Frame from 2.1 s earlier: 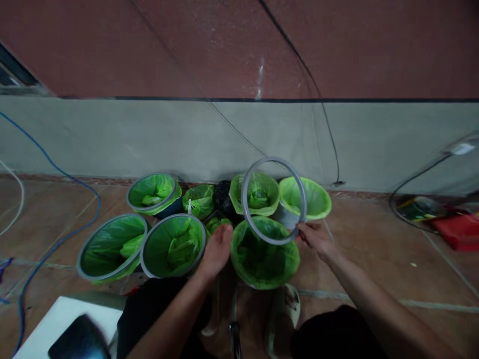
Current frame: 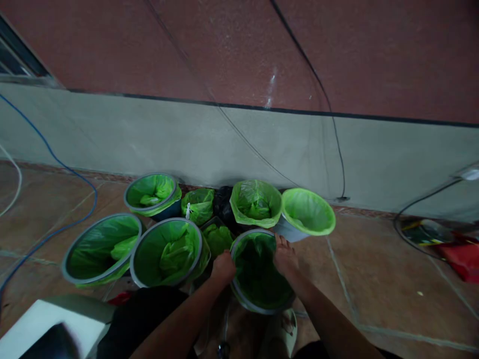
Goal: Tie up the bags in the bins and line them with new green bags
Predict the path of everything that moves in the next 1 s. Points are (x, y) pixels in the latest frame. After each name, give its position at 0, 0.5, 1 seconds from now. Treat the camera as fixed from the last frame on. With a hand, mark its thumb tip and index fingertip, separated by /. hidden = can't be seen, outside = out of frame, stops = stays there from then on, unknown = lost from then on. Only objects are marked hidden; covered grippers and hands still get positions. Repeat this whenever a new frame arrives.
right hand: (280, 252)/(277, 234) (261, 247)/(253, 231) (254, 260)/(247, 241)

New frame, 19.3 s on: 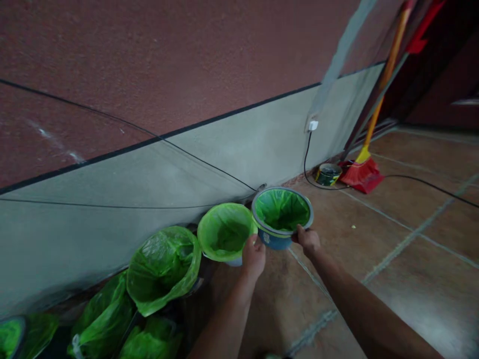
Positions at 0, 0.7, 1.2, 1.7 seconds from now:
left hand: (264, 246)/(261, 237) (192, 269)/(200, 268) (187, 276)/(192, 275) (190, 282)/(193, 280)
right hand: (297, 226)/(294, 234) (275, 233)/(275, 240) (241, 251)/(243, 255) (240, 250)/(244, 254)

